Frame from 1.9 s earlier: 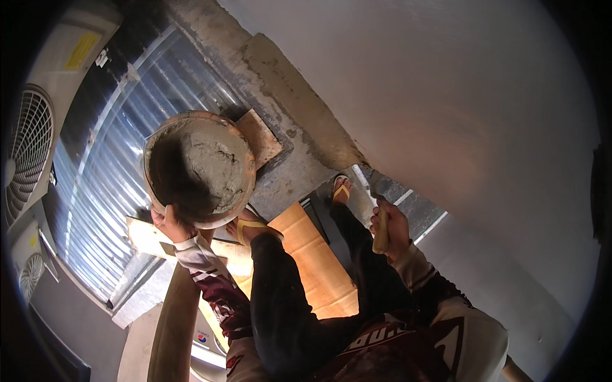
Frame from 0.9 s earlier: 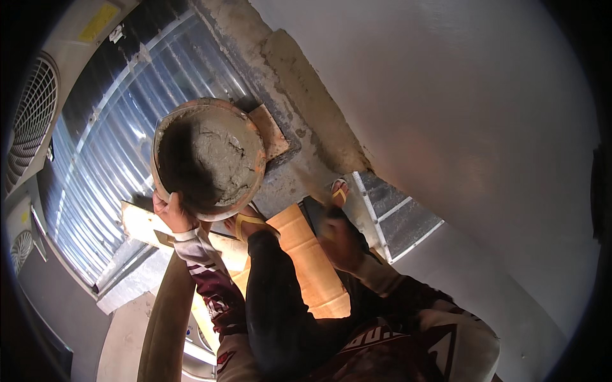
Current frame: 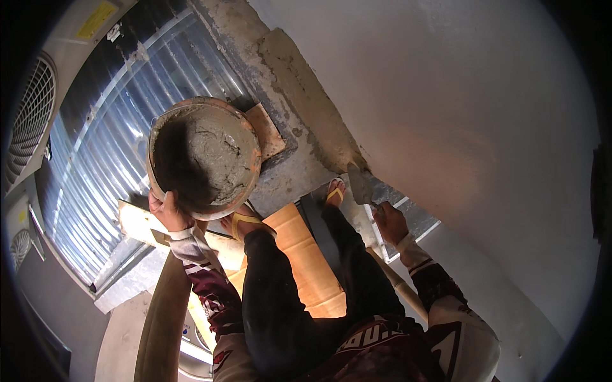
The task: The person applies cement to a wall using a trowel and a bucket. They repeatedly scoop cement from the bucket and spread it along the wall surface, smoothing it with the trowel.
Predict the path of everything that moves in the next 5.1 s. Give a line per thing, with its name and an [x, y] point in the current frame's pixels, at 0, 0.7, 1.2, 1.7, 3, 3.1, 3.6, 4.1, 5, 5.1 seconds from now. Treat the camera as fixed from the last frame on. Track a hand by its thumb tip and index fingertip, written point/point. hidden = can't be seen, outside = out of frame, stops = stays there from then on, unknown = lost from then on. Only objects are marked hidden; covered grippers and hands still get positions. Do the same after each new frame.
wooden-handled metal trowel: [364, 194] [317, 167] [245, 131] [216, 146] [209, 128] [199, 117] [222, 131] [228, 161] [236, 166] [235, 181]
left hand: [171, 191]/[161, 180] [180, 186]/[172, 179] [191, 180]/[185, 166] [177, 165]/[182, 167] [176, 161]/[181, 156] [177, 159]/[183, 158] [183, 156]/[189, 163] [177, 163]/[185, 168] stops
right hand: [374, 213]/[381, 211] [333, 205]/[333, 185] [255, 153]/[257, 143] [228, 174]/[233, 172] [251, 151]/[235, 134] [249, 132]/[233, 115] [249, 148]/[248, 141] [235, 169]/[244, 165] [252, 180]/[257, 170] [244, 183]/[253, 179]

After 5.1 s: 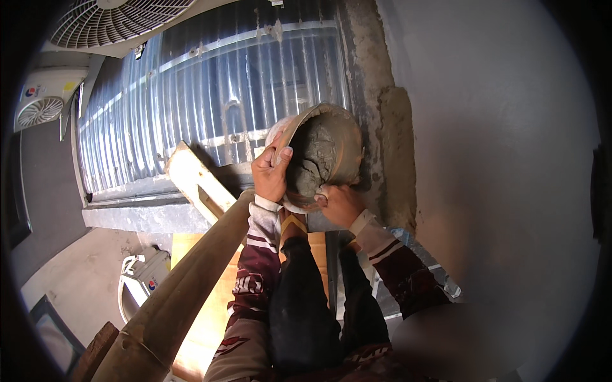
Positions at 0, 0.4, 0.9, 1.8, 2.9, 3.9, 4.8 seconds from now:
round cement-coated bucket: [316, 156] [314, 155] [311, 157] [300, 152] [301, 153] [310, 154] [316, 160]
wooden-handled metal trowel: [314, 189] [314, 186] [317, 184] [357, 87] [379, 87] [340, 172] [313, 185]
left hand: [287, 147]/[288, 153] [281, 149]/[283, 153] [281, 148]/[285, 154] [255, 149]/[261, 161] [255, 148]/[260, 161] [276, 152]/[275, 151] [288, 167]/[290, 153]
right hand: [322, 195]/[328, 196] [331, 203]/[330, 193] [332, 191]/[336, 187] [381, 114]/[365, 116] [365, 108]/[373, 105] [355, 208]/[359, 189] [330, 207]/[329, 192]

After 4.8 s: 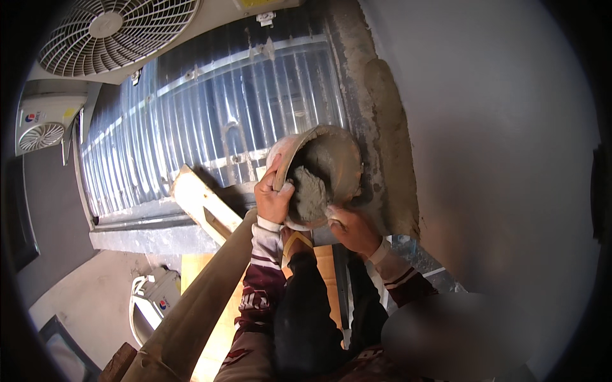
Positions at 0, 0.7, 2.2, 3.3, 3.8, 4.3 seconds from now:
round cement-coated bucket: [317, 176] [317, 175] [277, 178] [275, 99] [273, 85] [277, 85]
wooden-handled metal trowel: [316, 201] [312, 205] [338, 208] [348, 70] [368, 60] [372, 82]
left hand: [289, 184]/[291, 170] [290, 184]/[290, 171] [237, 194]/[223, 177] [240, 105]/[234, 90] [233, 87]/[232, 75] [237, 83]/[236, 72]
right hand: [334, 221]/[331, 206] [333, 221]/[330, 211] [361, 229]/[362, 226] [336, 93]/[344, 89] [348, 78]/[363, 76] [356, 99]/[369, 95]

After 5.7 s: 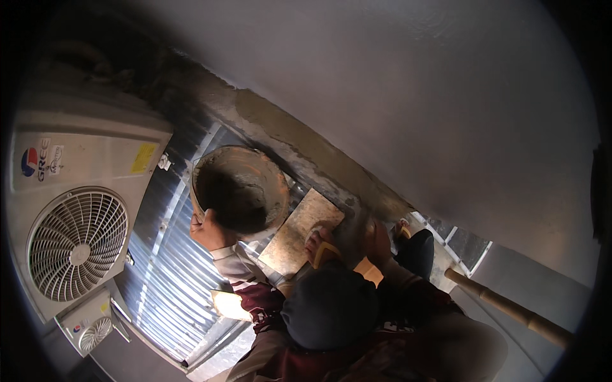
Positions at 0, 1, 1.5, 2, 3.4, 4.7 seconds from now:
round cement-coated bucket: [240, 193] [231, 199] [238, 196] [245, 194] [254, 191] [250, 187]
wooden-handled metal trowel: [368, 212] [260, 112] [287, 135] [323, 161] [300, 178] [264, 212]
left hand: [213, 210]/[206, 199] [205, 220]/[198, 209] [212, 214]/[206, 205] [218, 211]/[212, 201] [227, 200]/[220, 186] [223, 199]/[218, 203]
right hand: [368, 232]/[373, 219] [262, 138]/[270, 129] [292, 162]/[301, 147] [326, 191]/[333, 174] [317, 203]/[312, 184] [287, 216]/[282, 209]

